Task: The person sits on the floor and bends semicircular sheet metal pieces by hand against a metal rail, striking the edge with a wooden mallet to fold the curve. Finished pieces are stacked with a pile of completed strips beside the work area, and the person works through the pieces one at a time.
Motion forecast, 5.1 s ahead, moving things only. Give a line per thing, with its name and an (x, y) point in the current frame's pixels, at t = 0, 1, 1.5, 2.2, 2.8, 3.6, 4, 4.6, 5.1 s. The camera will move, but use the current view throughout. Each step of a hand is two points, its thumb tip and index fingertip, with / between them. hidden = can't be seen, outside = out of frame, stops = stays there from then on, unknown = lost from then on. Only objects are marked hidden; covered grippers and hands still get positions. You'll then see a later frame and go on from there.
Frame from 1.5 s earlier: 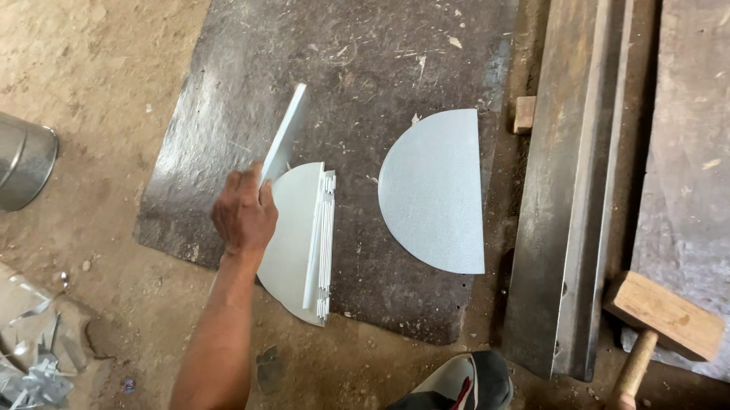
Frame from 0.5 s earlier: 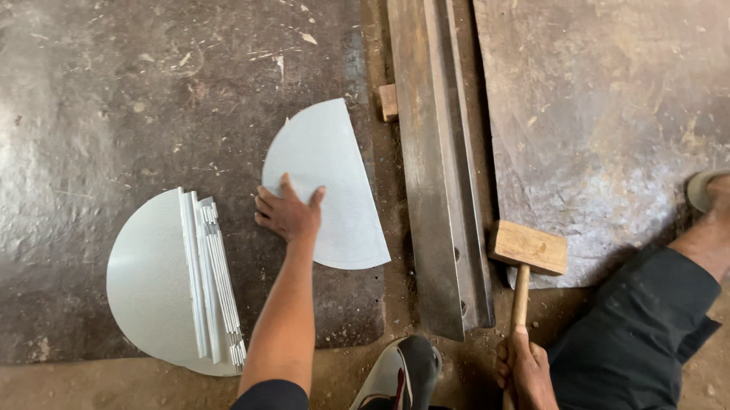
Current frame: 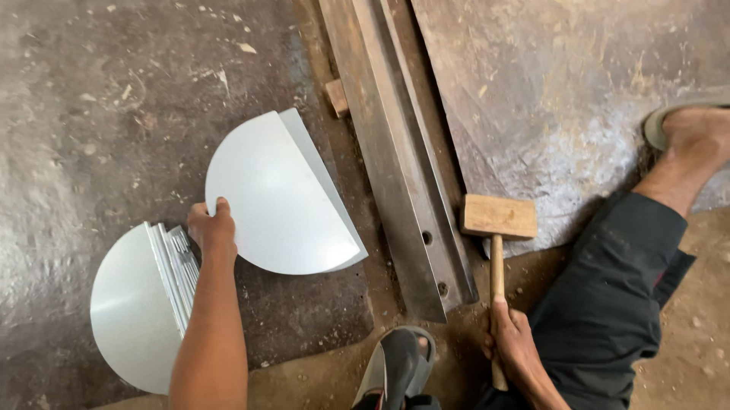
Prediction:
wooden mallet: (498, 225) (534, 203) (679, 229) (635, 292) (641, 301) (650, 310) (599, 331) (614, 321) (573, 192)
semicircular metal sheet: (277, 198) (337, 229) stops
small wooden block: (336, 97) (336, 97) (336, 97) (336, 97) (336, 97) (297, 143) (287, 227) (309, 258) (320, 251)
long steel rail: (394, 142) (419, 196) (444, 194) (468, 212) (431, 155) (425, 194) (455, 199) (452, 189) (452, 189)
left hand: (223, 198)/(213, 202) (444, 323)/(430, 310) (444, 300)/(435, 293) (439, 311)/(420, 297) (358, 153)/(339, 131) (297, 175)/(276, 129) (296, 260)/(258, 228) (328, 280)/(284, 259) (339, 268)/(295, 240)
right hand: (498, 297)/(487, 328) (515, 228)/(538, 213) (639, 227)/(671, 222) (596, 300)/(664, 264) (711, 274)/(666, 286) (712, 287)/(681, 294) (667, 305)/(640, 311) (522, 309)/(525, 294) (564, 248)/(572, 262)

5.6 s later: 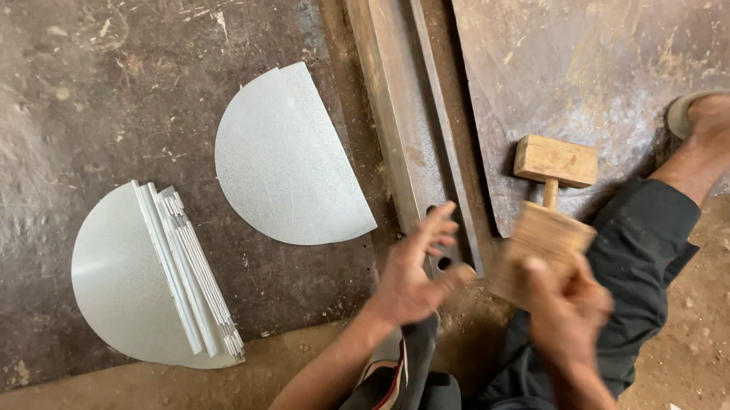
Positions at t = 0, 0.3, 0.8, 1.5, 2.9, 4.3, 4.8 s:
wooden mallet: (554, 167) (554, 167) (554, 167) (562, 180) (578, 204) (506, 210) (499, 218)
semicircular metal sheet: (284, 163) (284, 163) (304, 156) (386, 124) (372, 145) (369, 136) (362, 135)
left hand: (461, 270)/(444, 205) (326, 190)/(286, 155) (360, 202)/(350, 146) (403, 188)/(413, 136) (413, 187)/(427, 129) (410, 186)/(426, 130) (412, 188)/(424, 136)
right hand: (538, 265)/(541, 251) (664, 118)/(681, 105) (680, 176)/(711, 157) (550, 239)/(534, 260) (536, 308)/(515, 319) (534, 291)/(519, 307) (519, 295)/(515, 321)

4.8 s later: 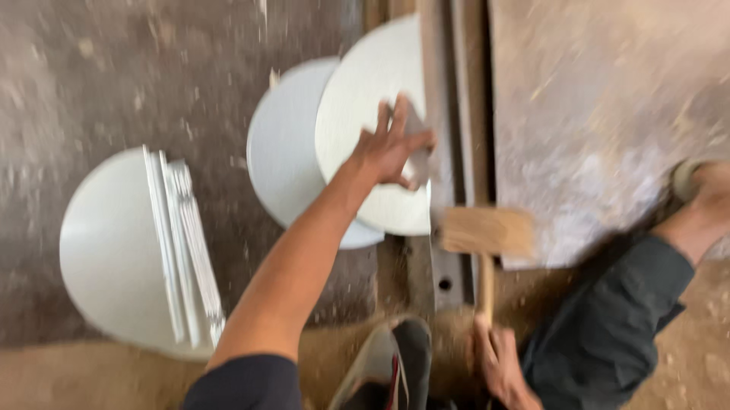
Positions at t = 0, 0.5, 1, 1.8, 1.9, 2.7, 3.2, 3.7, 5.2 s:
wooden mallet: (487, 237) (479, 137) outside (707, 16) (625, 29) (576, 52) (511, 44) (552, 108) (634, 178)
semicircular metal sheet: (374, 128) (382, 161) (388, 165) (384, 167) (383, 167) (384, 173) (385, 166) (381, 159) (372, 157)
left hand: (410, 193)/(429, 145) (423, 217)/(441, 151) (428, 217)/(446, 159) (424, 223)/(445, 155) (423, 221)/(444, 155) (423, 226)/(445, 156) (420, 218)/(444, 146) (422, 216)/(409, 121) (406, 221)/(406, 127)
right hand: (495, 314)/(488, 340) (478, 220)/(473, 249) (487, 115)/(485, 150) (533, 166)/(505, 192) (501, 157)/(489, 182) (517, 139)/(502, 157) (503, 148)/(494, 176) (503, 233)/(495, 265) (507, 260)/(485, 276)

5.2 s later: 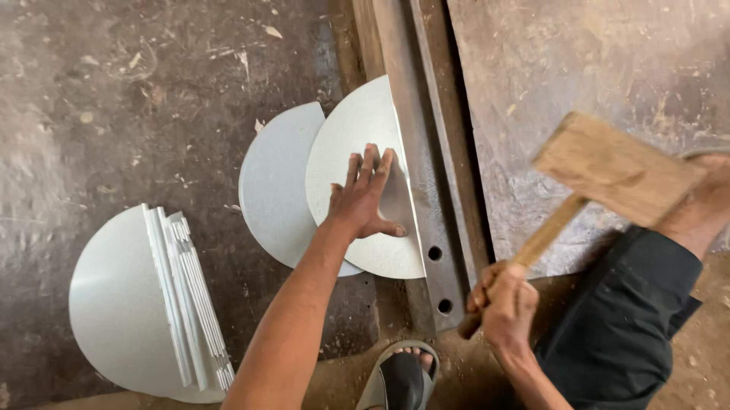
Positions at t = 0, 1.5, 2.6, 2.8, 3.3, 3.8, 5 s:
wooden mallet: (610, 174) (481, 62) (500, 159) (566, 169) (516, 207) (491, 239) (502, 249)
left hand: (402, 238)/(391, 151) (399, 243)/(382, 155) (402, 230)/(384, 142) (401, 228)/(382, 142) (400, 233)/(384, 143) (402, 225)/(384, 140) (396, 253)/(391, 247)
right hand: (501, 266)/(482, 283) (455, 163)/(447, 183) (485, 245)/(478, 270) (506, 258)/(497, 277) (515, 295)/(499, 320) (508, 321)/(504, 347) (506, 364)/(500, 387)

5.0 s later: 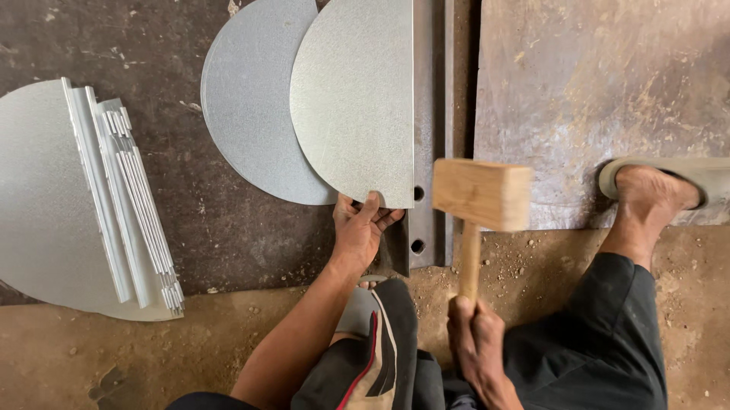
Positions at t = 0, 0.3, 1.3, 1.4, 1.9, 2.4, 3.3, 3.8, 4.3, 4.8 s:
wooden mallet: (480, 202) (538, 258) (710, 235) (662, 317) (438, 200) (441, 148) (450, 115) (467, 27) outside outside
semicircular metal sheet: (357, 97) (356, 98) (355, 89) (357, 89) (352, 85) (353, 93) (357, 113) stops
left hand: (375, 191)/(369, 185) (376, 191)/(368, 185) (375, 188)/(368, 186) (374, 189)/(369, 184) (366, 190)/(365, 186) (362, 192)/(359, 188) (398, 168)/(422, 96) (398, 161)/(430, 88) stops
right hand: (464, 306)/(454, 325) (458, 309)/(455, 322) (548, 301)/(521, 300) (513, 303)/(491, 303) (468, 292)/(455, 308) (435, 233)/(427, 259) (404, 203)/(419, 225) (467, 130)/(457, 158) (521, 94)/(495, 133) (495, 121)/(484, 150)

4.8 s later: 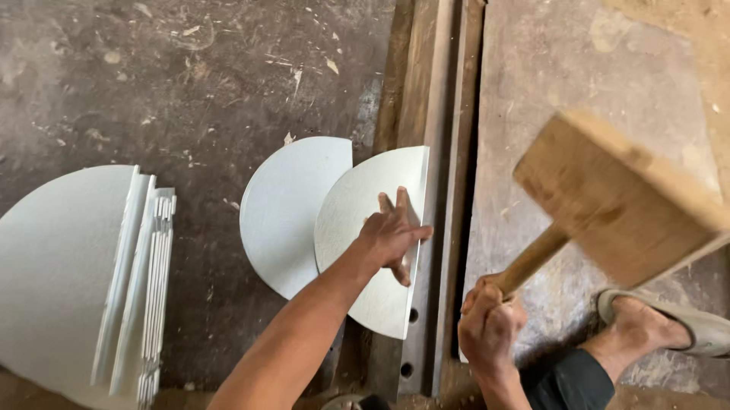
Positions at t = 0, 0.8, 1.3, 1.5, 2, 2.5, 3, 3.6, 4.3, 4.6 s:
wooden mallet: (616, 203) (478, 166) (561, 160) (473, 159) (440, 227) (449, 235) (488, 241) (437, 297) (488, 273) (462, 250)
semicircular metal sheet: (371, 240) (367, 241) (367, 241) (366, 241) (366, 232) (366, 231) (366, 230) (363, 227) (363, 230) (362, 233)
left hand: (401, 283)/(430, 229) (397, 291)/(425, 231) (395, 284)/(424, 230) (393, 289)/(421, 235) (387, 290)/(399, 202) (380, 292)/(392, 204) (380, 293)/(392, 206) (378, 289)/(389, 201) stops
right hand: (485, 273)/(475, 293) (460, 252)/(450, 283) (491, 245)/(471, 259) (460, 243)/(449, 266) (385, 307)/(397, 326) (428, 316)/(421, 342) (459, 332)/(446, 354) (459, 401)/outside (454, 362)/(439, 381) (441, 332)/(430, 359)

